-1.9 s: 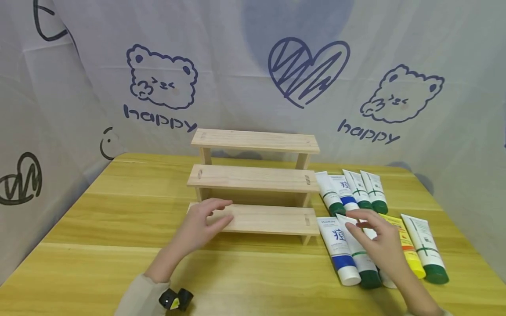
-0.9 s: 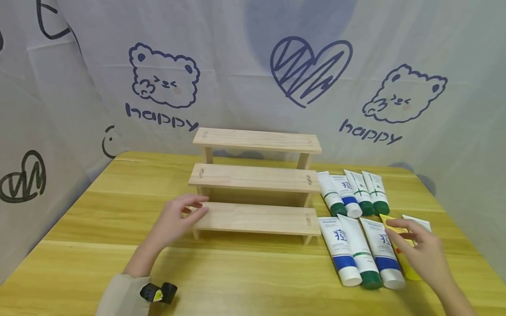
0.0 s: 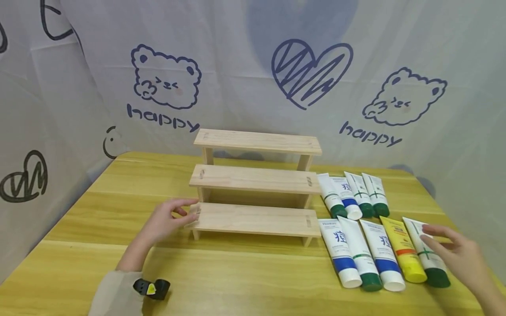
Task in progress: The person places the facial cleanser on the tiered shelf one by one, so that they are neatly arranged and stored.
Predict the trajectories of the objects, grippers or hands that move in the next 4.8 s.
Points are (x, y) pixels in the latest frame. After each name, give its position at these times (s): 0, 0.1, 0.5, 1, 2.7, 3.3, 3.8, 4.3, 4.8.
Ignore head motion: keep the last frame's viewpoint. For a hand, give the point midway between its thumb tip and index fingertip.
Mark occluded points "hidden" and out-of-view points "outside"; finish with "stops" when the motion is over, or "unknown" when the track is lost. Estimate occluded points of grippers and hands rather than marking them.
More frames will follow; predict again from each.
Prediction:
white cleanser tube with green cap: (427, 251) (427, 251) (427, 251) (427, 251) (434, 240) (437, 224) (423, 206) (399, 192) (369, 179)
right hand: (411, 228) (412, 229) (416, 231) (411, 236) (416, 225) (421, 213) (410, 199) (394, 187) (366, 173)

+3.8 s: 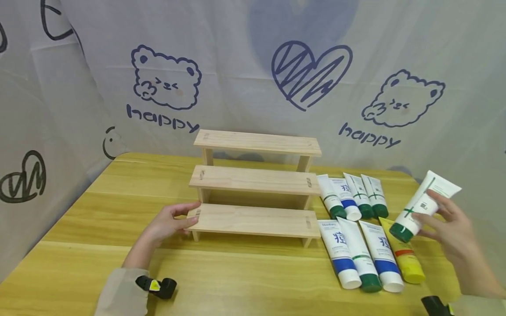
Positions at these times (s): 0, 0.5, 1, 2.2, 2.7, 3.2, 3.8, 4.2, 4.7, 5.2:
white cleanser tube with green cap: (423, 206) (401, 192) (372, 179) (314, 148) (299, 129) (287, 114) (270, 109) (260, 109) (259, 109) (245, 107)
right hand: (409, 200) (392, 188) (366, 174) (310, 149) (293, 134) (278, 123) (263, 119) (261, 114) (261, 127) (248, 128)

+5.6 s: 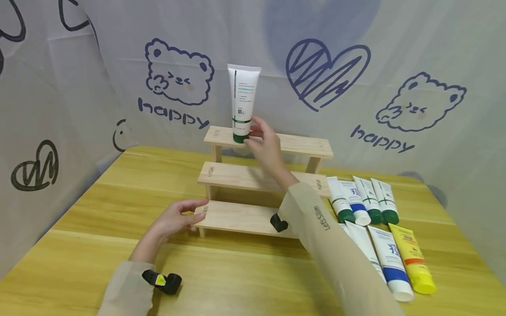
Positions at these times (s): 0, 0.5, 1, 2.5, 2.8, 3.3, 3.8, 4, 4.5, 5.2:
right hand: (246, 130) (241, 134) (255, 139) (320, 166) (336, 172) (364, 187) (386, 204) (394, 215) (402, 230) (403, 241)

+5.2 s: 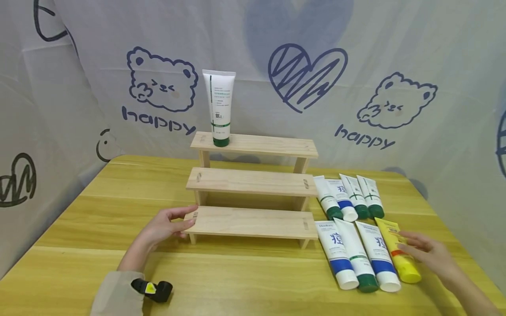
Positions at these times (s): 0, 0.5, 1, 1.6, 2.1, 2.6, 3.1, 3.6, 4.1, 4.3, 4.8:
yellow cleanser tube: (398, 250) (398, 250) (399, 250) (408, 244) (413, 238) (407, 227) (397, 213) (379, 198) (362, 188) (357, 183) (341, 170)
right hand: (389, 234) (385, 240) (385, 240) (397, 235) (397, 221) (392, 212) (387, 201) (373, 190) (358, 179) (353, 175) (338, 164)

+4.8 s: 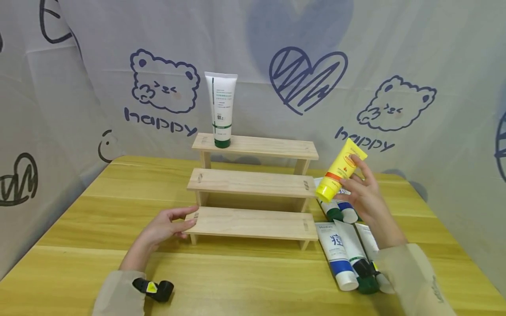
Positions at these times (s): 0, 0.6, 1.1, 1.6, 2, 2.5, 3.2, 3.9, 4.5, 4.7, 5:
yellow cleanser tube: (341, 170) (314, 154) (304, 139) (299, 120) (290, 116) (279, 116) (265, 115) (253, 114) stops
right hand: (338, 166) (314, 150) (304, 136) (293, 123) (284, 120) (282, 119) (264, 127) (253, 132) (262, 131) (265, 132) (271, 137)

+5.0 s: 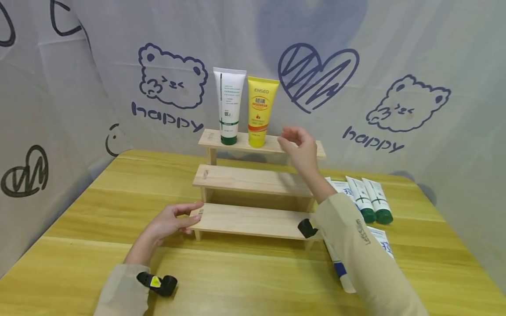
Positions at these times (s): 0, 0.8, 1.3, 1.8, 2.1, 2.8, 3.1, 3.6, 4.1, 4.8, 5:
right hand: (278, 135) (298, 152) (316, 163) (334, 174) (344, 186) (350, 214) (357, 222) (371, 233) (379, 243) (374, 246) (374, 246)

